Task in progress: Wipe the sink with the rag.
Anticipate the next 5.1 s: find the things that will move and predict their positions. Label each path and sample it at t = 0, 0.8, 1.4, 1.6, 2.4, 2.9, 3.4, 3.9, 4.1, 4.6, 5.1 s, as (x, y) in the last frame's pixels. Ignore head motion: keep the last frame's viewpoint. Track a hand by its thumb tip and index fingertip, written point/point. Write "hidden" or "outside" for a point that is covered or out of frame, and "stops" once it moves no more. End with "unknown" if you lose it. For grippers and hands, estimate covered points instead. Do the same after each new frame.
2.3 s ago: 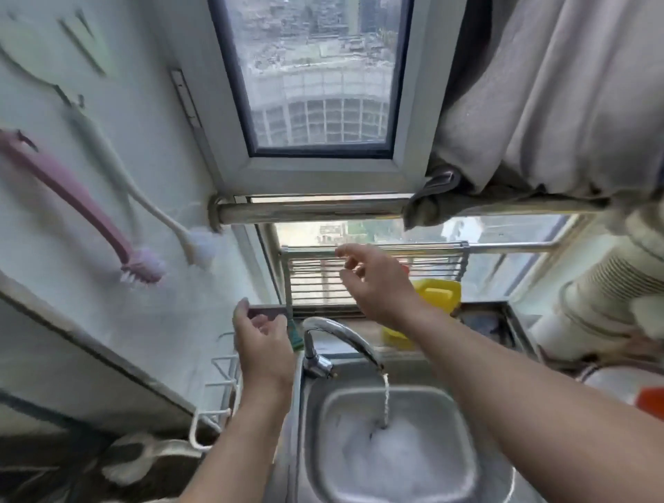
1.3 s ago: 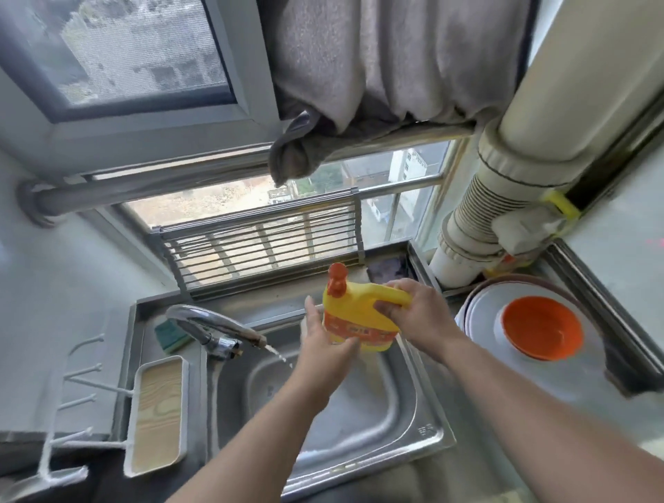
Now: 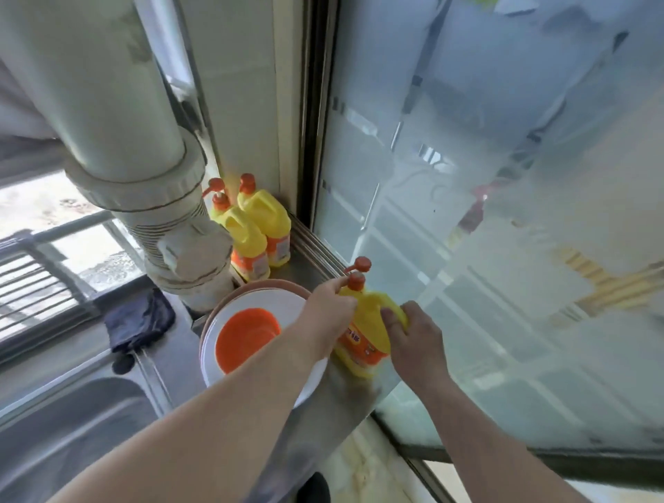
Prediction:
yellow detergent bottle with orange pump: (365, 330) (333, 280) stops
dark gray and red rag: (138, 319) (138, 319) (138, 319) (138, 319) (138, 319) (138, 319) (138, 319) (137, 318) (121, 354) outside outside
left hand: (352, 299)/(356, 278) (220, 329)/(220, 339) outside outside outside outside outside outside outside outside outside
right hand: (386, 307)/(396, 326) (253, 312)/(250, 286) outside outside outside outside outside (127, 354)/(129, 343) (121, 363)/(111, 363) outside outside

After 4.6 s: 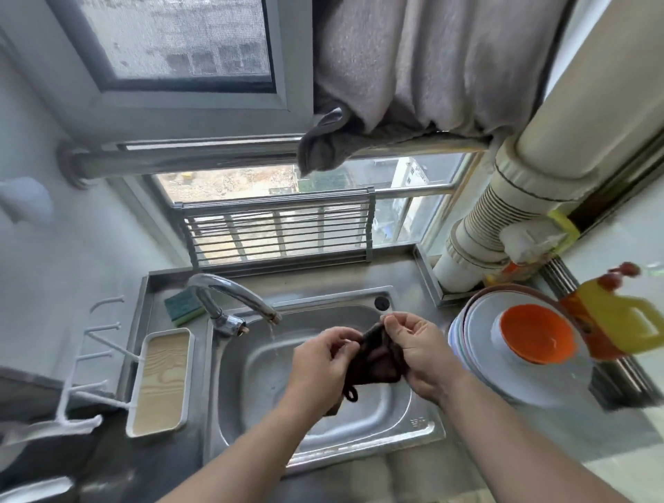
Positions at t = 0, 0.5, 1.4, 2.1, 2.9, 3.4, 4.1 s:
dark gray and red rag: (373, 359) (377, 399) (435, 332) (406, 340) (476, 423) (291, 470) (431, 439)
left hand: (352, 345)/(363, 337) (337, 378)/(345, 376) (407, 366)/(423, 367) (367, 386)/(372, 381) (286, 412)/(283, 409) (249, 433)/(247, 418) (252, 437)/(251, 425)
right hand: (383, 319)/(378, 320) (383, 388)/(378, 370) unknown

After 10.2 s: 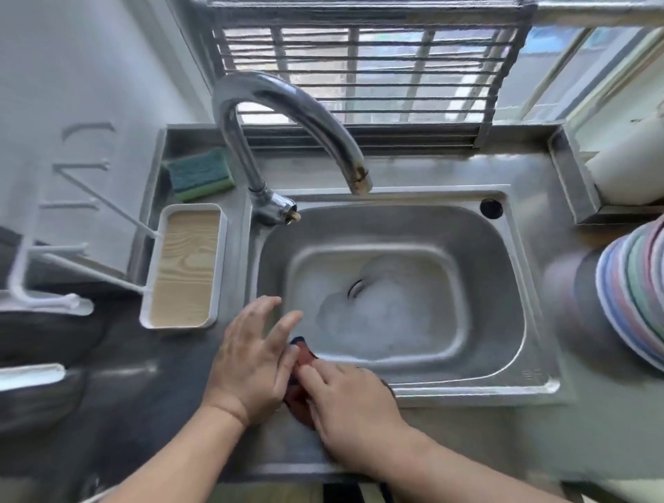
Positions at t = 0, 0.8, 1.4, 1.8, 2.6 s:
dark gray and red rag: (302, 382) (287, 322) (306, 357) (476, 327) (405, 329)
left hand: (288, 348)/(292, 319) (297, 341)/(290, 308) (279, 362)/(279, 357) (282, 365)/(284, 365) (280, 345)/(298, 346)
right hand: (307, 396)/(307, 380) (254, 352)/(252, 347) (307, 363)/(288, 366) (485, 347)/(478, 344) (390, 315)/(379, 329)

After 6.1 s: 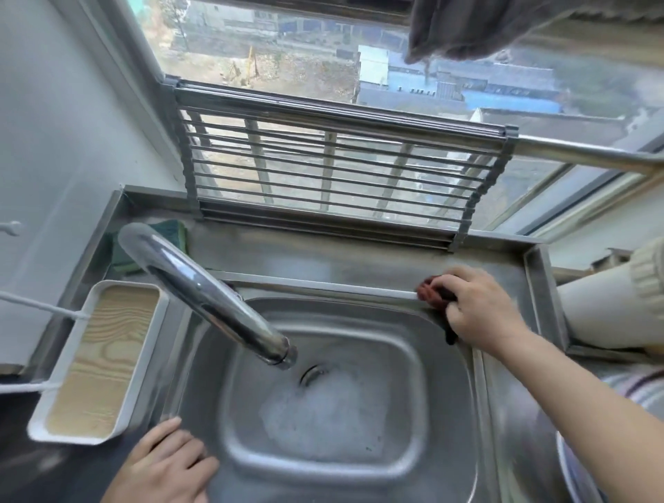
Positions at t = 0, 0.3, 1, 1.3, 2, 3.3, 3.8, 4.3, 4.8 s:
dark gray and red rag: (438, 299) (447, 314) (391, 379) (366, 459) (368, 337) (290, 411) (268, 391) (331, 399) (356, 412)
left hand: (199, 456)/(207, 479) (196, 484)/(207, 491) (192, 500)/(197, 492) (191, 497)/(197, 490) (193, 498)/(198, 491) (192, 496)/(196, 494) (188, 491)/(196, 488) (187, 487)/(195, 489) (187, 493)/(194, 490)
right hand: (453, 307)/(433, 298) (454, 323)/(429, 310) (391, 392)/(389, 364) (369, 442)/(367, 437) (366, 346)/(373, 345) (286, 448)/(266, 430) (270, 409)/(255, 377) (342, 425)/(334, 398) (362, 400)/(354, 397)

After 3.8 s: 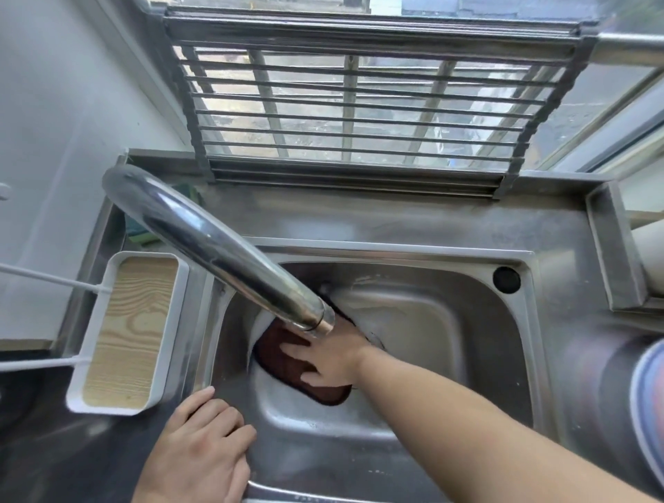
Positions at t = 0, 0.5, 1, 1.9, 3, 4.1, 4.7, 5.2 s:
dark gray and red rag: (299, 358) (364, 364) (395, 377) (363, 327) (279, 343) (265, 400) (352, 330) (422, 391)
right hand: (303, 376)/(285, 345) (378, 390)/(367, 363) (402, 366)/(392, 363) (373, 330)/(369, 323) (281, 355)/(278, 346) (260, 423)/(265, 419) (358, 341)/(359, 331) (423, 393)/(428, 388)

